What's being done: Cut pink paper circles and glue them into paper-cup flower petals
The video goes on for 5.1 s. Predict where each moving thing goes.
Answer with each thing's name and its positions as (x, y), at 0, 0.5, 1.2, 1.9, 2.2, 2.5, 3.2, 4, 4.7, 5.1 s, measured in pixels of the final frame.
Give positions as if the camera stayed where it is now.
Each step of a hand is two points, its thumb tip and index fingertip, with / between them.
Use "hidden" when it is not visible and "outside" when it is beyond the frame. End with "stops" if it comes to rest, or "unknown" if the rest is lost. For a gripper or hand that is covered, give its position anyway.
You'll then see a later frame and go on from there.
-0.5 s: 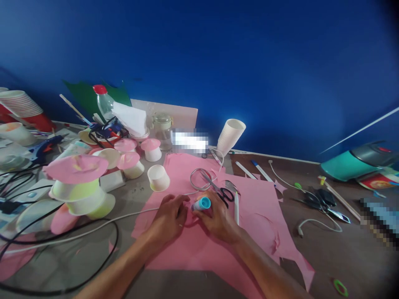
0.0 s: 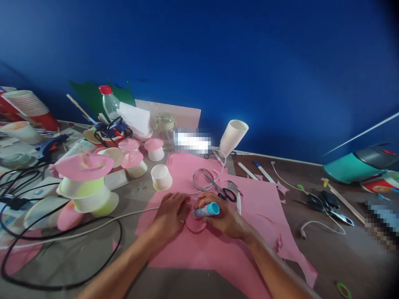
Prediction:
white and blue glue stick: (207, 210) (209, 208) (209, 207) (204, 206) (205, 210) (203, 209) (211, 199) (209, 201) (209, 207) (210, 203)
pink paper circle: (196, 218) (196, 216) (196, 218) (195, 214) (195, 215) (195, 214) (196, 206) (195, 205) (194, 206) (195, 210)
left hand: (189, 203)/(192, 202) (189, 198)/(189, 206) (184, 206)/(184, 214) (186, 205)/(185, 216) (187, 205)/(190, 210) (185, 207)/(187, 212) (183, 209)/(183, 213) (183, 209)/(184, 214) (187, 199)/(186, 205) (183, 206)/(182, 211)
right hand: (201, 216)/(199, 210) (204, 215)/(204, 207) (203, 211)/(203, 205) (202, 211)/(199, 208) (202, 216)/(197, 212) (199, 214)/(197, 209) (205, 201)/(206, 197) (203, 202)/(203, 198) (203, 208)/(202, 205) (205, 205)/(208, 200)

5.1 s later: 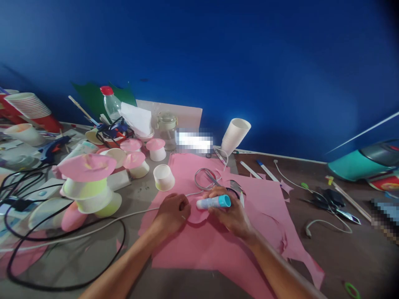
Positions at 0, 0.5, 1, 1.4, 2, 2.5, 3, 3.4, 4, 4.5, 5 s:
white and blue glue stick: (214, 203) (206, 209) (213, 202) (208, 206) (206, 207) (212, 204) (210, 210) (213, 204) (206, 207) (231, 187) (221, 199)
pink paper circle: (198, 210) (197, 210) (197, 208) (196, 216) (195, 221) (197, 209) (198, 215) stops
right hand: (208, 204)/(211, 200) (200, 210)/(198, 207) (208, 203)/(207, 202) (203, 209)/(203, 205) (201, 208)/(199, 204) (207, 204)/(206, 202) (206, 210)/(201, 207) (209, 205)/(209, 200) (202, 209)/(199, 205) (226, 188)/(226, 183) (216, 199)/(218, 196)

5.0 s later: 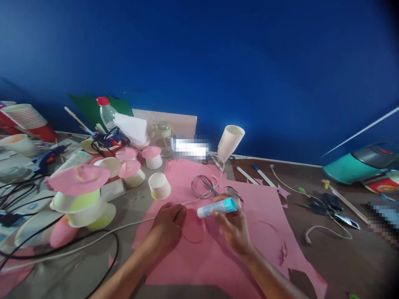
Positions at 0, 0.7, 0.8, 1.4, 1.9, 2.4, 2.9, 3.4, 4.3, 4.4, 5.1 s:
white and blue glue stick: (217, 208) (200, 218) (200, 218) (204, 212) (212, 206) (200, 218) (206, 212) (215, 203) (207, 213) (207, 216) (217, 206)
pink paper circle: (193, 226) (191, 221) (191, 222) (192, 217) (196, 221) (193, 224) (194, 224) (195, 223) (194, 216) (196, 221) (196, 223)
left hand: (183, 209)/(183, 222) (184, 208)/(186, 220) (185, 208)/(186, 220) (181, 213)/(186, 218) (181, 213)/(187, 218) (181, 214)/(189, 219) (180, 214)/(188, 218) (181, 214)/(189, 215) (184, 211)/(187, 219) (186, 209)/(185, 223) (183, 213)/(182, 221)
right hand: (212, 209)/(214, 204) (195, 220)/(193, 215) (195, 219)/(194, 214) (200, 213)/(199, 211) (206, 208)/(209, 203) (195, 220)/(195, 216) (203, 214)/(204, 210) (211, 204)/(213, 200) (203, 214)/(202, 212) (202, 216)/(201, 215) (213, 208)/(214, 203)

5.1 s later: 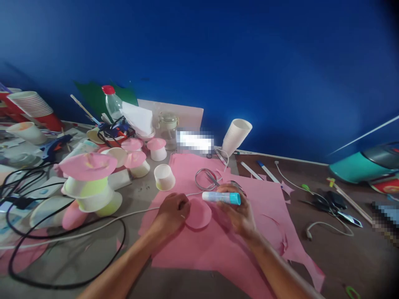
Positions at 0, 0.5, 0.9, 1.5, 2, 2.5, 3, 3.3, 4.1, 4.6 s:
white and blue glue stick: (221, 198) (209, 208) (213, 204) (215, 209) (219, 202) (211, 207) (218, 202) (225, 197) (213, 205) (215, 203)
pink paper circle: (199, 213) (197, 212) (198, 206) (201, 214) (198, 215) (197, 210) (199, 205) (199, 212) (199, 216) (199, 216)
right hand: (217, 200)/(219, 195) (204, 209)/(205, 208) (208, 205)/(209, 204) (210, 209)/(209, 207) (215, 203)/(217, 200) (207, 208)/(206, 206) (212, 201)/(213, 200) (220, 197)/(222, 195) (210, 205)/(210, 203) (211, 203)/(211, 200)

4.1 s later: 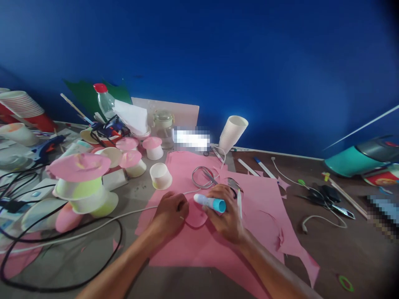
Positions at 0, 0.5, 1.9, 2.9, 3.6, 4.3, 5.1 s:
white and blue glue stick: (210, 203) (212, 200) (205, 210) (202, 216) (205, 219) (202, 215) (227, 186)
pink paper circle: (196, 213) (197, 213) (195, 212) (195, 209) (193, 211) (194, 206) (195, 205)
left hand: (184, 203)/(183, 212) (185, 203)/(184, 211) (186, 202)/(189, 207) (186, 200)/(188, 208) (186, 199)/(188, 206) (184, 198)/(186, 204) (182, 199)/(185, 203)
right hand: (206, 202)/(207, 200) (207, 200)/(207, 197) (199, 214)/(202, 215) (197, 218)/(197, 217) (197, 227)/(197, 221) (196, 217)/(195, 215) (231, 186)/(224, 181)

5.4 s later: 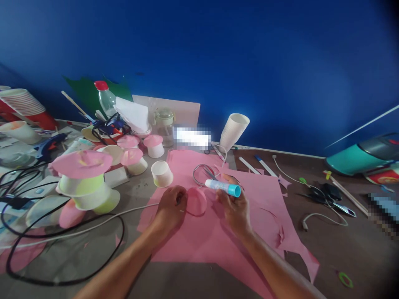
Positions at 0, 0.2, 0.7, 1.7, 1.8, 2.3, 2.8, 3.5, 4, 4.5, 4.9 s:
white and blue glue stick: (223, 188) (218, 185) (213, 190) (212, 202) (207, 205) (206, 203) (210, 201) (206, 204) (211, 195) stops
pink paper circle: (196, 202) (196, 200) (199, 202) (194, 211) (193, 211) (195, 210) (195, 208) (194, 210) (195, 208) (195, 203) (198, 204)
left hand: (185, 194)/(186, 199) (185, 193)/(186, 199) (189, 194)/(188, 198) (185, 197)/(183, 206) (185, 197)/(182, 206) (186, 198)/(184, 207) (185, 199)/(184, 208) (186, 196)/(184, 208) (184, 194)/(185, 205) (184, 192)/(188, 194) (188, 192)/(190, 192)
right hand: (218, 188)/(218, 179) (211, 194)/(215, 179) (209, 198)/(209, 182) (207, 205)/(205, 194) (202, 209)/(200, 198) (202, 204)/(200, 199) (205, 202)/(204, 202) (201, 207)/(199, 201) (213, 187)/(211, 199) (216, 186)/(208, 193) (212, 189)/(206, 191)

